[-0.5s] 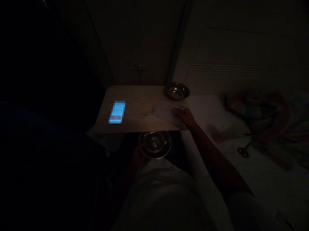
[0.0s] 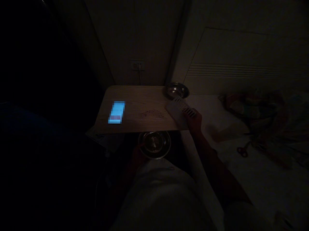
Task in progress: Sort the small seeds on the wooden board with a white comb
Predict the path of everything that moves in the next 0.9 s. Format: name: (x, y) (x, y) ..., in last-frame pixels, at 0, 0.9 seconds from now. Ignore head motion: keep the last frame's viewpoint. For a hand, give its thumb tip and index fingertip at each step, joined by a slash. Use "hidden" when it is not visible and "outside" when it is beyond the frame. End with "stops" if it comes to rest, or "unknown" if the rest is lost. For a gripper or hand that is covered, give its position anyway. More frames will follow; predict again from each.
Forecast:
white comb: (181, 111) (175, 113)
left hand: (145, 150)/(141, 144) (144, 143)/(146, 141)
right hand: (184, 113)/(185, 111) (178, 115)/(178, 113)

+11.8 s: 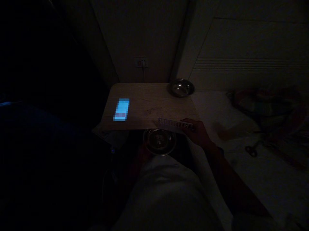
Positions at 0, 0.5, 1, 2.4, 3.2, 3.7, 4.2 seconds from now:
white comb: (175, 126) (170, 114) (163, 112) (165, 115) (164, 118) (163, 120) (166, 119)
right hand: (180, 128)/(178, 126) (175, 117)/(174, 114) (168, 113)/(165, 111) (169, 117)/(168, 115) (169, 119)/(168, 117) (168, 121)/(167, 120) (171, 121)/(171, 120)

